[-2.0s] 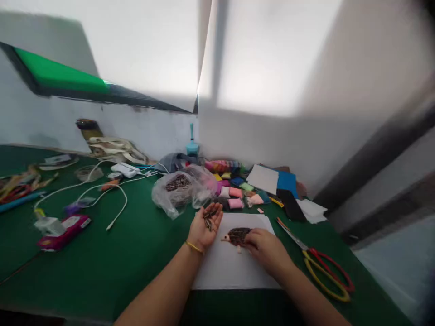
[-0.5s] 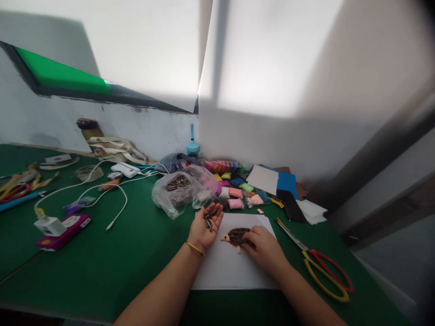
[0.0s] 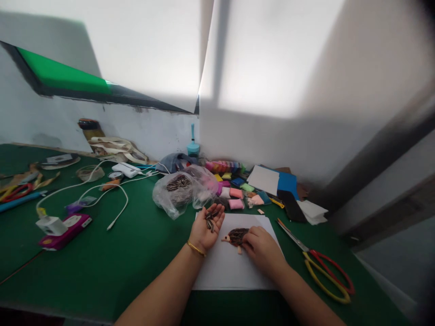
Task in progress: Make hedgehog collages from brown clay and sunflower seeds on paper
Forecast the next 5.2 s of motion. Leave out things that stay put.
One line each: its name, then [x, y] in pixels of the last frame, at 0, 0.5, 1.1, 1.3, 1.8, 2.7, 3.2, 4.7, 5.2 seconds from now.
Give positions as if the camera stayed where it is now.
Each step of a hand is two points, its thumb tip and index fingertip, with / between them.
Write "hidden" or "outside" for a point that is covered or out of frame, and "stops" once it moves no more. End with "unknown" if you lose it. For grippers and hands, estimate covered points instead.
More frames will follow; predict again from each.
handful of sunflower seeds: [211, 221] [218, 224] [223, 228] [214, 221] [210, 220] stops
single sunflower seed: hidden hidden [224, 234] [240, 222] [244, 235] [240, 236] [242, 236] hidden hidden
left hand: [206, 208]/[214, 206] [214, 210]/[225, 210] [220, 212]/[232, 213] [210, 209]/[219, 206] [205, 209]/[212, 206] stops
right hand: [246, 243]/[245, 245] [223, 239]/[218, 235] [229, 239]/[226, 240] [244, 226]/[239, 225] [248, 236]/[245, 238] [243, 237]/[240, 242] [246, 237]/[242, 239] [267, 217]/[262, 217] [259, 223]/[256, 224]

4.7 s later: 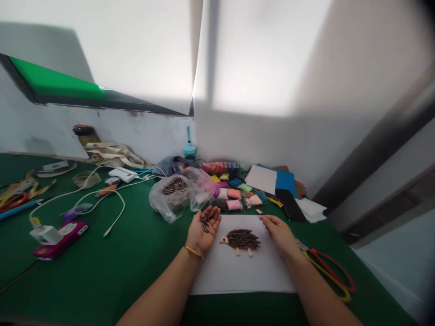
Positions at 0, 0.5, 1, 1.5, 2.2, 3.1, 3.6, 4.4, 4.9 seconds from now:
right hand: [264, 217]/[261, 218] [257, 224]/[255, 225] [254, 229]/[251, 231] [254, 226]/[251, 228] [258, 221]/[254, 223] [251, 217]/[247, 215] [248, 230]/[245, 231] [243, 230]/[241, 233] [250, 230]/[242, 229]

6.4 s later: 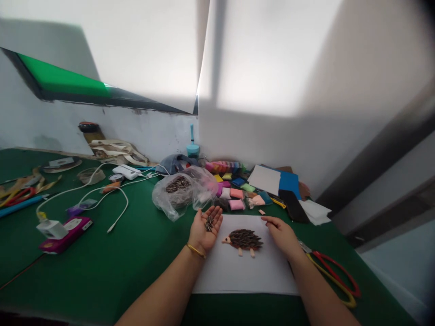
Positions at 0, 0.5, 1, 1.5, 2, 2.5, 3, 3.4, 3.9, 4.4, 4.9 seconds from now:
handful of sunflower seeds: [209, 224] [209, 223] [210, 223] [220, 231] [211, 223] stops
single sunflower seed: hidden hidden hidden [225, 227] [258, 223] [258, 232] [255, 231] [256, 232] [256, 232] [254, 232] [253, 231]
left hand: [203, 209]/[212, 207] [202, 209]/[212, 208] [203, 209]/[214, 208] [215, 211]/[230, 211] [203, 209]/[214, 206] stops
right hand: [269, 223]/[262, 218] [265, 232]/[255, 231] [264, 232]/[254, 231] [230, 228]/[225, 227] [260, 221]/[257, 220] [262, 233]/[260, 235] [259, 231]/[256, 232] [260, 233]/[257, 233] [262, 234]/[256, 234] [261, 234]/[254, 234] [257, 231]/[251, 231]

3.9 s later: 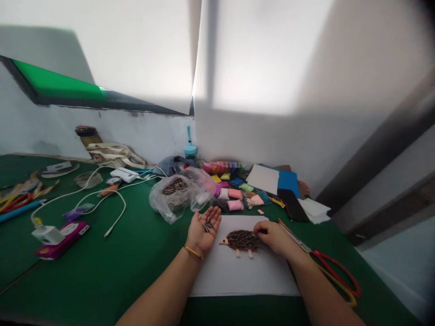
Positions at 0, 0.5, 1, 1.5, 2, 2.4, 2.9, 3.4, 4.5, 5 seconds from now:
right hand: [261, 234]/[254, 235] [260, 234]/[252, 235] [255, 232]/[250, 231] [254, 231]/[248, 232] [253, 230]/[247, 232] [260, 218]/[255, 218] [259, 217]/[255, 218] [259, 217]/[254, 217] [258, 218]/[253, 217] [259, 217]/[253, 213]

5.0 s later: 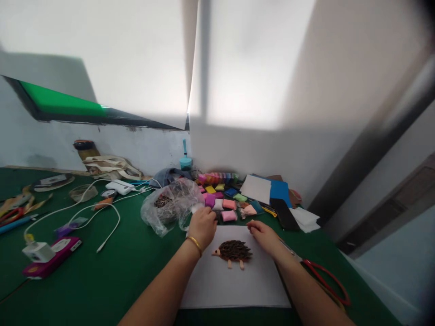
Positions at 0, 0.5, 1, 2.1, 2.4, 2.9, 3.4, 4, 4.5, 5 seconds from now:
peach clay packet: [249, 210] [246, 211] [246, 213] [248, 216] [241, 220] [234, 222] [233, 222] [239, 219] [242, 218] [245, 216]
dark brown clay packet: [218, 216] [218, 216] [218, 216] [218, 216] [218, 216] [218, 216] [218, 216] [218, 216] [218, 216] [209, 217]
left hand: [215, 220]/[215, 220] [213, 229]/[215, 230] [216, 227]/[217, 226] [222, 219]/[224, 222] [225, 216]/[229, 215] [230, 213]/[230, 217] [233, 215]/[233, 220] [229, 218]/[229, 215] [210, 226]/[209, 228] [208, 222]/[206, 221]
right hand: [252, 227]/[246, 224] [252, 212]/[243, 206] [250, 214]/[246, 210] [247, 214]/[244, 211] [240, 216]/[238, 214] [238, 215]/[238, 215] [239, 216]/[237, 217] [244, 212]/[241, 213] [251, 221]/[242, 217] [213, 219]/[215, 213]

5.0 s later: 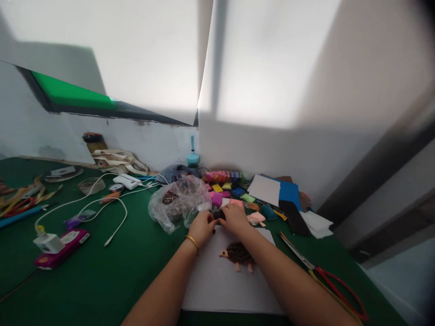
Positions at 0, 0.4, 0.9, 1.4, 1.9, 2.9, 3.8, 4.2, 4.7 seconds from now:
light green clay packet: [248, 198] [248, 198] [248, 198] [248, 198] [246, 197] [238, 219] [236, 225] stops
left hand: [216, 221]/[213, 220] [218, 215]/[216, 205] [219, 214]/[218, 208] [218, 214]/[217, 205] [209, 214]/[212, 210] [231, 223]/[232, 221] [238, 228]/[233, 233] [242, 231]/[239, 236] [240, 231]/[241, 238]
right hand: [221, 219]/[223, 212] [225, 218]/[223, 211] [223, 220]/[226, 217] [222, 220]/[223, 216] [249, 199]/[248, 198] [243, 224]/[239, 214] [239, 238]/[238, 219] [239, 236]/[241, 240] [243, 234]/[243, 240]

